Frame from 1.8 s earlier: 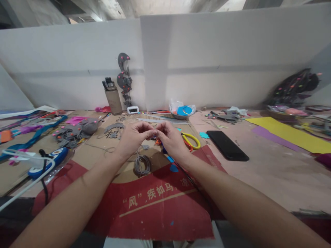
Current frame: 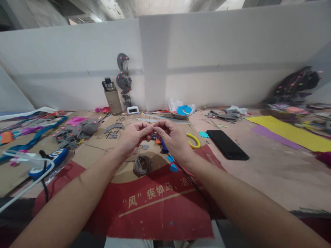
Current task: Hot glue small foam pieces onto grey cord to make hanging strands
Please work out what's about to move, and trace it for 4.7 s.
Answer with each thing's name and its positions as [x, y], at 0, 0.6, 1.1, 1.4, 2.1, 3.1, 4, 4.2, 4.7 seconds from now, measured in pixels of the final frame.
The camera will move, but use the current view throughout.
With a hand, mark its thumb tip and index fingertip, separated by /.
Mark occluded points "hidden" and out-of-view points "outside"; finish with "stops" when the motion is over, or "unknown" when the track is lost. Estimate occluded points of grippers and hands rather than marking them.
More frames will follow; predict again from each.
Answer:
small blue and grey foam piece: [145, 147] [145, 147] [145, 147] [145, 147] [146, 146] [152, 133] [152, 133] [150, 132] [154, 132]
left hand: [155, 127]/[152, 132] [153, 134]/[150, 137] [152, 132]/[149, 136] [154, 135]/[151, 138] [144, 147]/[146, 147] [151, 130]/[149, 131] [153, 131]/[151, 135] [153, 130]/[151, 134] [154, 130]/[151, 131]
right hand: [155, 127]/[153, 128] [155, 133]/[156, 137] [152, 133]/[151, 135] [157, 132]/[156, 134] [157, 130]/[157, 134] [155, 132]/[156, 135] [153, 130]/[152, 130] [153, 129]/[156, 131] [156, 128]/[159, 132]

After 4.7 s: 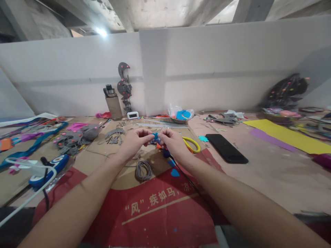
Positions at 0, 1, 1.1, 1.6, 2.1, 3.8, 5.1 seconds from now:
small blue and grey foam piece: [156, 137] [120, 113] [119, 113] [114, 111] [135, 124] hidden [136, 122]
left hand: [155, 135]/[152, 136] [119, 113]/[117, 117] [118, 113]/[116, 116] [114, 111]/[112, 115] [135, 122]/[132, 125] unknown
right hand: [158, 133]/[160, 137] [152, 142]/[151, 143] [151, 143]/[149, 143] [135, 144]/[135, 145] [140, 144]/[138, 143] [138, 137]/[130, 139] [127, 170]/[126, 170]

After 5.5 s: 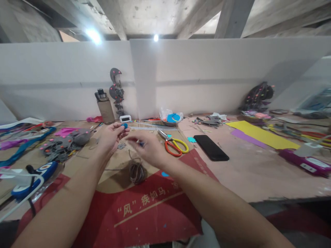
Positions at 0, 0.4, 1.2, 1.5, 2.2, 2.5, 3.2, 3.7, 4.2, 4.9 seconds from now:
small blue and grey foam piece: [126, 126] [130, 128] [137, 133] [156, 171] [145, 143] [140, 134] [139, 132] [136, 131] [145, 140] [144, 138]
left hand: [125, 126]/[122, 126] [129, 127]/[128, 127] [138, 133]/[137, 134] [154, 171]/[156, 169] [144, 143]/[144, 143] [140, 132]/[139, 133] [140, 132]/[139, 132] [135, 131]/[135, 131] [144, 139]/[144, 139] [144, 137]/[143, 138]
right hand: [129, 141]/[124, 140] [157, 124]/[156, 125] [171, 174]/[165, 175] [172, 167]/[165, 170] [168, 128]/[165, 128] [165, 130]/[164, 130] [151, 125]/[148, 125] [149, 129]/[149, 132] [161, 139]/[160, 142] [155, 137]/[154, 139]

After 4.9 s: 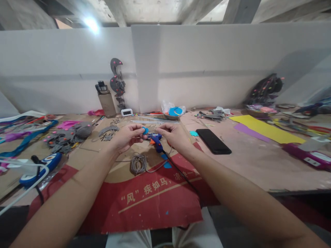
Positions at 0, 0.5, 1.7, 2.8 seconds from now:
small blue and grey foam piece: [146, 130] [137, 124] [133, 122] [133, 122]
blue hot glue gun: [156, 140] [156, 140] [156, 140] [156, 127]
coil of grey cord: [138, 164] [138, 164] [135, 171] [137, 171]
left hand: [146, 130]/[145, 130] [137, 124]/[136, 123] [134, 122]/[130, 122] [132, 122]/[130, 122]
right hand: [156, 129]/[156, 132] [159, 128]/[158, 131] [136, 167]/[140, 165] [157, 136]/[156, 135]

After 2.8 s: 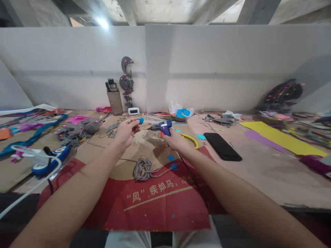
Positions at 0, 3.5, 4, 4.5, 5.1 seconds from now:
blue hot glue gun: [163, 127] hidden hidden hidden [158, 140]

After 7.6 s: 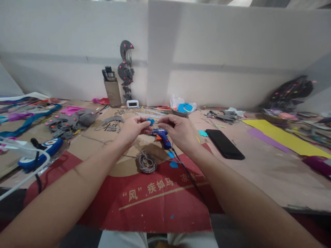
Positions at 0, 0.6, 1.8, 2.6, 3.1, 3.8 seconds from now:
small blue and grey foam piece: [151, 122] [155, 124] [156, 125] stops
left hand: [154, 122]/[151, 122] [158, 125]/[157, 125] [160, 128]/[158, 127] stops
right hand: [161, 123]/[158, 123] [161, 124]/[160, 126] stops

